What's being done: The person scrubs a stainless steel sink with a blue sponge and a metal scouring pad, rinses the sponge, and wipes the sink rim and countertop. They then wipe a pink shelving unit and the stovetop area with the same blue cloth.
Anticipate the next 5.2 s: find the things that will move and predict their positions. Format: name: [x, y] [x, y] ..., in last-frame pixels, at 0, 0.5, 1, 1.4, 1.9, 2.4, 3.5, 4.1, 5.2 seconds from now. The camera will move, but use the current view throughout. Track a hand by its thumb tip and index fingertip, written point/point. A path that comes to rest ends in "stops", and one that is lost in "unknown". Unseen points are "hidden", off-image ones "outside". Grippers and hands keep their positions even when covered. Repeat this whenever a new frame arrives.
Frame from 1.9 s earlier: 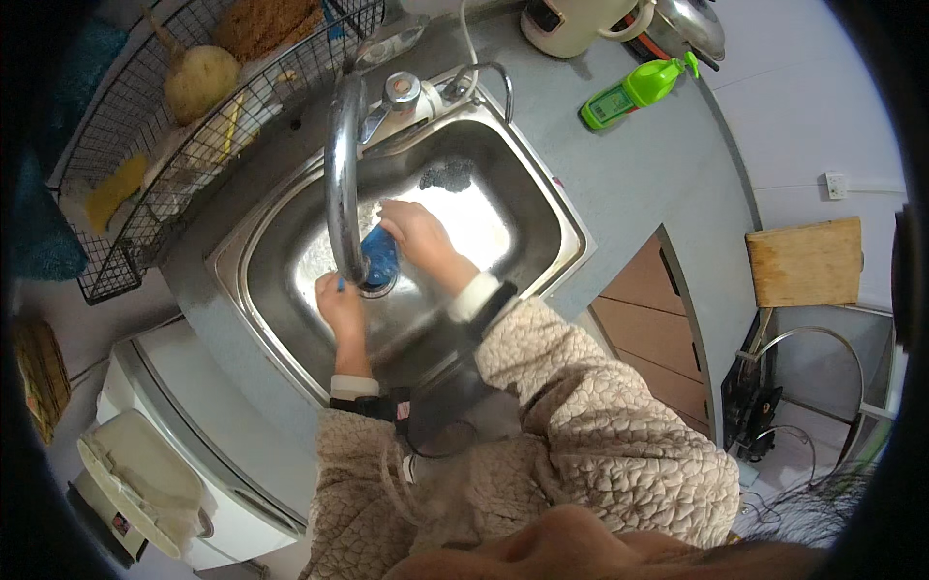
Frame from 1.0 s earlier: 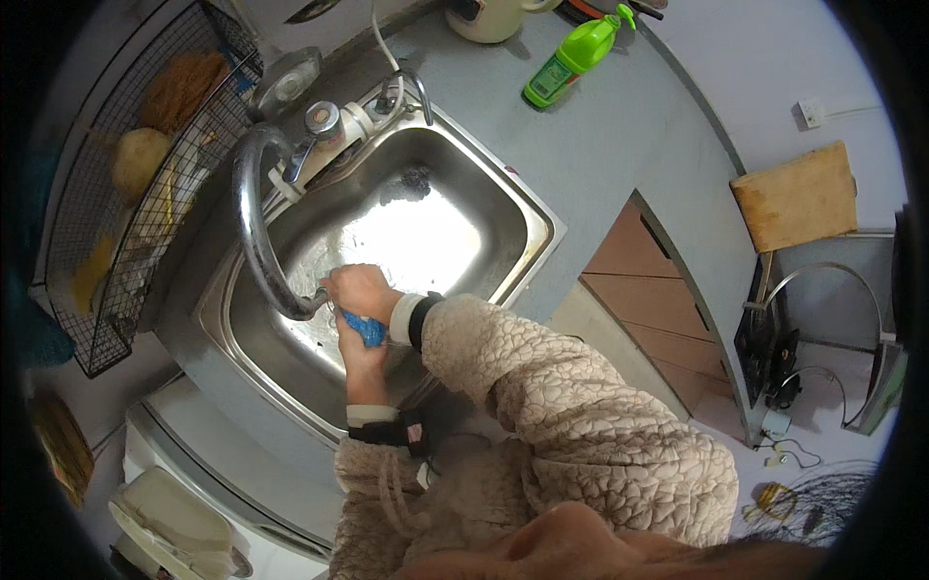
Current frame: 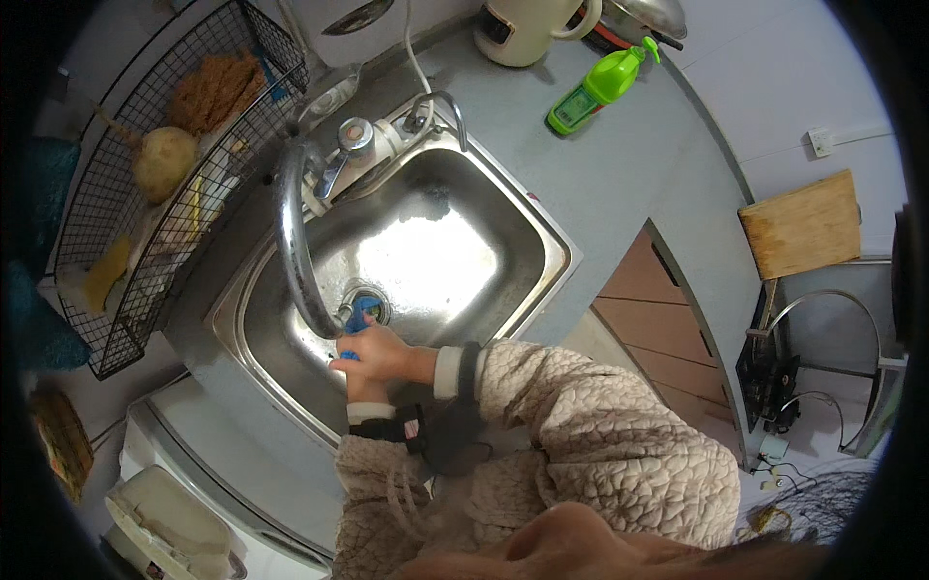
blue sponge cloth: [359, 320] [325, 292] [355, 302] [348, 307] [362, 311] [354, 303] [376, 334] [365, 311] [337, 286]
left hand: [334, 317]/[347, 301] [339, 296]/[349, 284] [363, 307]/[354, 297] [364, 304]/[352, 301] [331, 313]/[328, 308] [365, 317]/[366, 318] [347, 322]/[363, 311] [357, 319]/[362, 304] [330, 301]/[341, 288]
right hand: [342, 356]/[347, 345] [325, 304]/[335, 302] [329, 284]/[341, 284] [345, 295]/[344, 294] [377, 293]/[371, 286] [357, 314]/[351, 300] [330, 300]/[348, 299] [349, 336]/[356, 330] [357, 309]/[355, 297]

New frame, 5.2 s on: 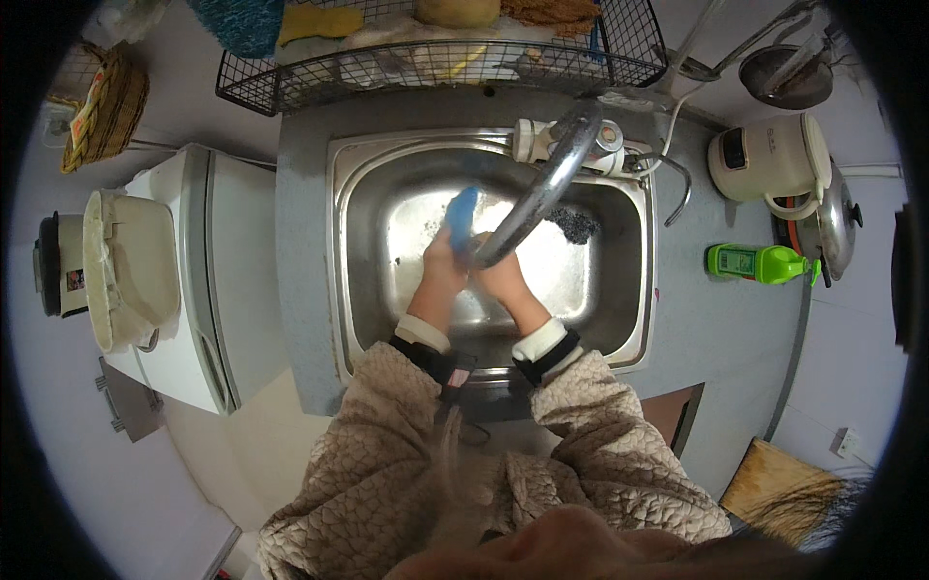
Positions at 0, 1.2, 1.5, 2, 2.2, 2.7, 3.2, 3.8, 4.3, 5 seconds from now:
blue sponge cloth: [462, 217] [493, 276] [510, 315] [538, 322] [543, 321] [544, 316] [499, 323] [445, 331] [411, 363] [405, 366]
steel wool scouring pad: [575, 225] [575, 225] [575, 225] [575, 225] [575, 225] [575, 225] [575, 225] [562, 217] [595, 204] hidden
left hand: [445, 223]/[462, 221] [480, 283]/[487, 274] [495, 274]/[514, 275] [508, 290]/[537, 280] [510, 307]/[544, 294] [567, 329]/[562, 315] [557, 308]/[549, 307] [468, 339]/[442, 325] [435, 363]/[411, 352] [433, 364]/[409, 354]
right hand: [461, 249]/[468, 238] [502, 292]/[498, 259] [522, 339]/[515, 322] [529, 307]/[513, 287] [530, 309]/[520, 300] [523, 296]/[505, 286] [529, 274]/[522, 283] [566, 220]/[568, 215] [595, 209]/[600, 206] [558, 220]/[555, 217]

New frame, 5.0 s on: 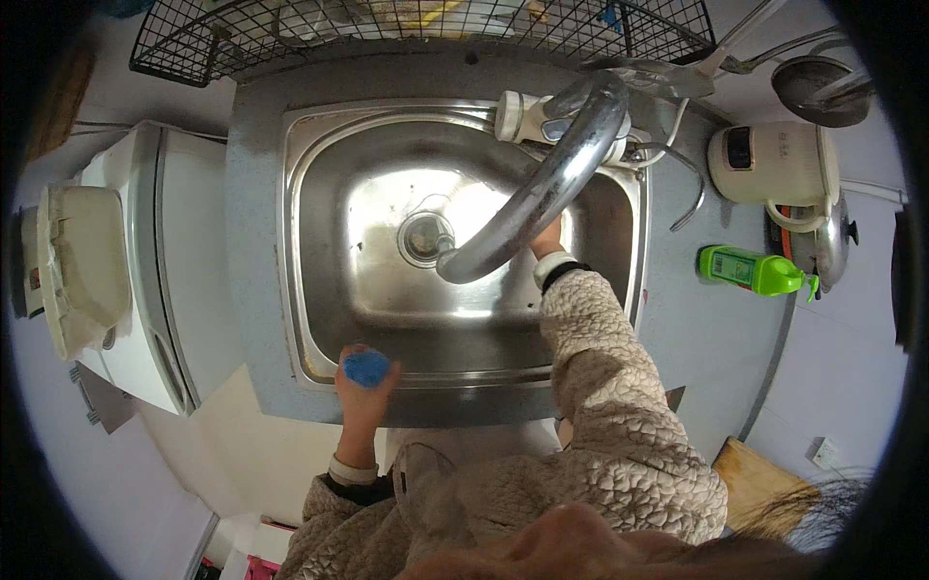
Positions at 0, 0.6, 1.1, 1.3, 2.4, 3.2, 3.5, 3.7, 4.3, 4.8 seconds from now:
blue sponge cloth: [366, 368] [372, 374] [366, 377] [365, 381] [340, 395] [351, 384] [318, 389] [284, 385] [254, 388] [263, 377]
steel wool scouring pad: hidden hidden [608, 205] [598, 281] [602, 324] [592, 349] [569, 354] [515, 358] [290, 303] [301, 160]
left hand: [397, 367]/[370, 355] [396, 371]/[370, 354] [389, 375]/[363, 361] [388, 378]/[361, 362] [361, 391]/[337, 377] [374, 389]/[355, 371] [343, 391]/[320, 372] [314, 387]/[291, 371] [277, 386]/[260, 372] [284, 379]/[270, 363]
right hand: [539, 205]/[536, 202] [598, 240]/[597, 224] [601, 237]/[594, 226] [602, 261]/[599, 251] [613, 342]/[612, 337] [604, 369]/[594, 359] [568, 375]/[557, 360] [530, 374]/[515, 365] [324, 320]/[323, 320] [324, 178]/[323, 171]

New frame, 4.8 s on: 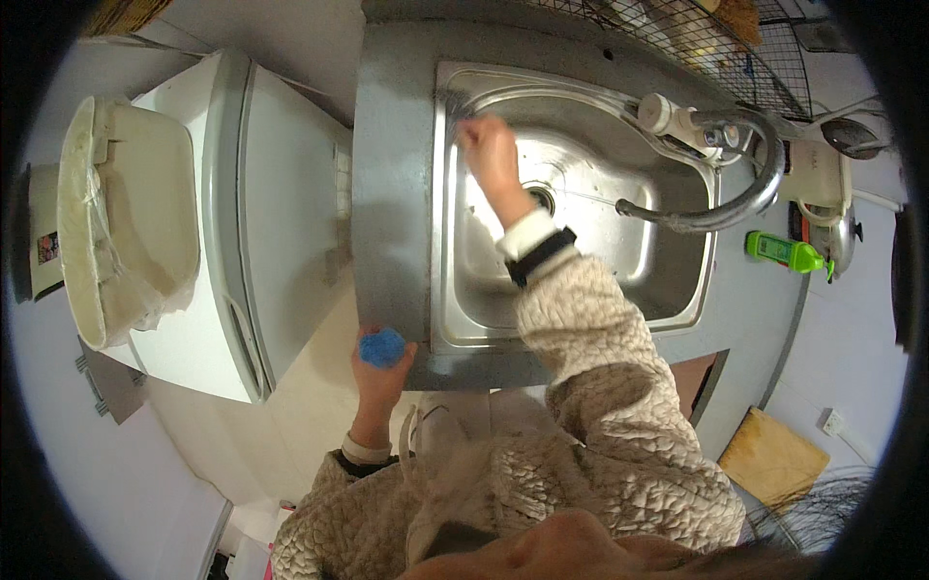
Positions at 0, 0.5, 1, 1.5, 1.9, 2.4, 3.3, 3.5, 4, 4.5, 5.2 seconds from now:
blue sponge cloth: [382, 347] [369, 351] [375, 346] [374, 342] [371, 349] [364, 356] [363, 351] [374, 351] [360, 368] [358, 367] [360, 360]
steel wool scouring pad: [459, 112] [467, 105] [480, 117] [519, 115] [492, 120] [539, 116] [484, 131] [465, 149] [462, 181] [481, 125] [467, 144]
left hand: [413, 346]/[389, 329] [402, 346]/[377, 334] [409, 343]/[381, 328] [408, 339]/[382, 326] [407, 347]/[383, 333] [400, 351]/[374, 337] [403, 351]/[376, 335] [411, 350]/[385, 329] [399, 363]/[374, 348] [397, 365]/[374, 352] [397, 356]/[374, 342]
right hand: [465, 135]/[463, 129] [467, 130]/[467, 128] [471, 138]/[473, 132] [504, 134]/[511, 128] [490, 134]/[491, 129] [529, 129]/[532, 123] [487, 140]/[488, 140] [478, 151]/[477, 151] [462, 181]/[464, 181] [478, 150]/[476, 145] [468, 158]/[467, 158]

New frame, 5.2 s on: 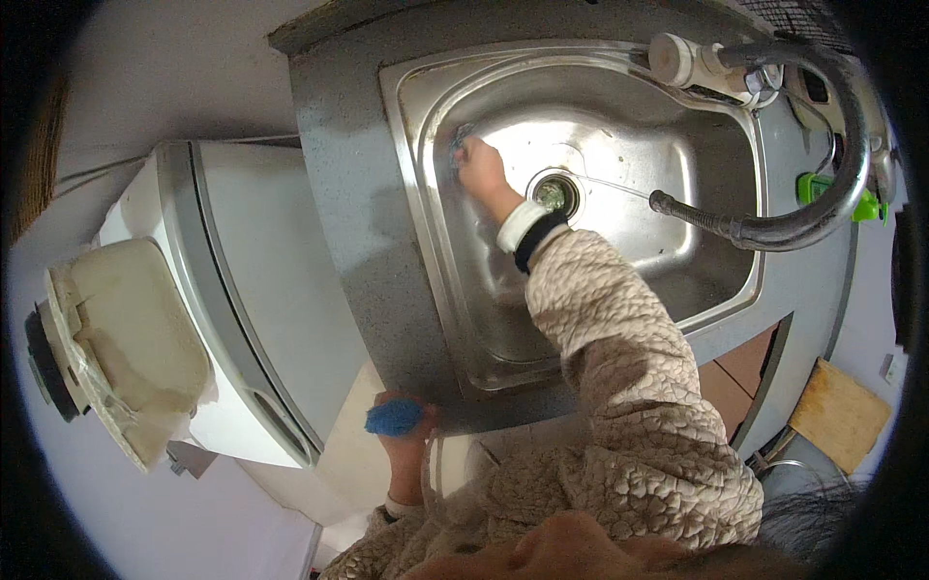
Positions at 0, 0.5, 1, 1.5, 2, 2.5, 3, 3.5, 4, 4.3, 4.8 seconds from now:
blue sponge cloth: [393, 418] [406, 424] [416, 423] [431, 421] [432, 420] [425, 420] [419, 436] [421, 444] [422, 450] [421, 448] [431, 438]
steel wool scouring pad: [463, 142] [458, 194] [459, 207] [443, 179] [443, 204] [459, 150] [493, 289] [490, 285] [518, 333] [610, 320] [548, 296]
left hand: [431, 406]/[405, 397] [442, 411]/[418, 400] [456, 413]/[430, 401] [468, 410]/[441, 397] [470, 407]/[445, 396] [467, 411]/[442, 395] [459, 424]/[427, 414] [458, 429]/[427, 417] [455, 428]/[432, 421] [457, 429]/[428, 424] [470, 424]/[436, 413]
right hand: [468, 158]/[467, 158] [465, 200]/[462, 198] [467, 209]/[458, 208] [460, 200]/[451, 196] [465, 219]/[458, 216] [465, 167]/[467, 164] [501, 299]/[493, 297] [493, 291]/[497, 286] [535, 328]/[535, 329] [601, 318]/[596, 318] [571, 296]/[552, 294]

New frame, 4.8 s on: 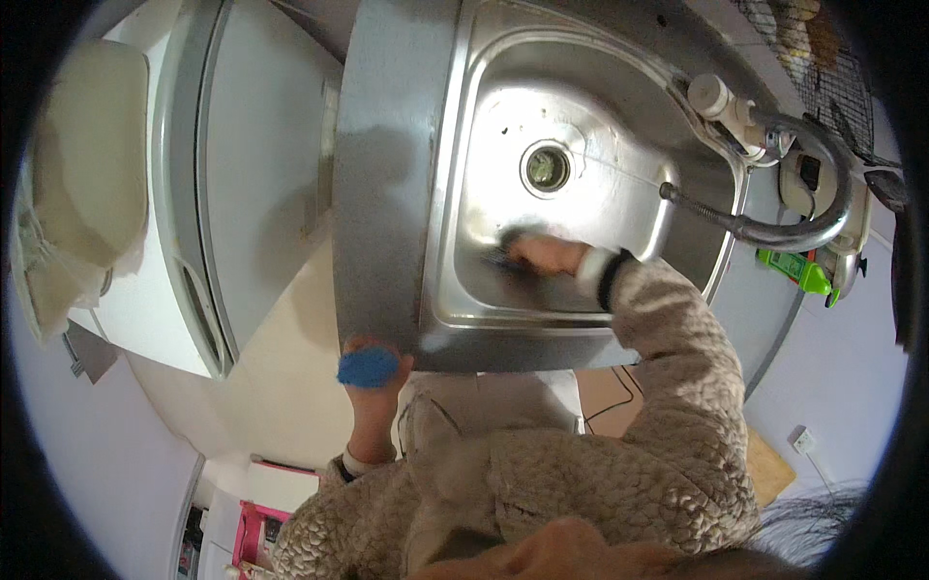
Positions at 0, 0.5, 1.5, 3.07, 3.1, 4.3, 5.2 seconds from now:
blue sponge cloth: [367, 367] [360, 374] [420, 362] [518, 368] [519, 365] [460, 371] [458, 379]
steel wool scouring pad: [507, 258] [537, 269] [504, 282] [651, 203] [635, 216] [585, 146] [574, 155]
left hand: [412, 360]/[380, 339] [402, 371]/[372, 352] [466, 361]/[434, 336] [553, 358]/[530, 338] [555, 358]/[530, 338] [504, 364]/[468, 346] [497, 374]/[460, 354]
right hand: [530, 264]/[511, 257] [556, 276]/[542, 271] [526, 297]/[515, 292] [645, 221]/[645, 219] [639, 229]/[639, 230] [587, 138]/[587, 127] [586, 141]/[582, 130]

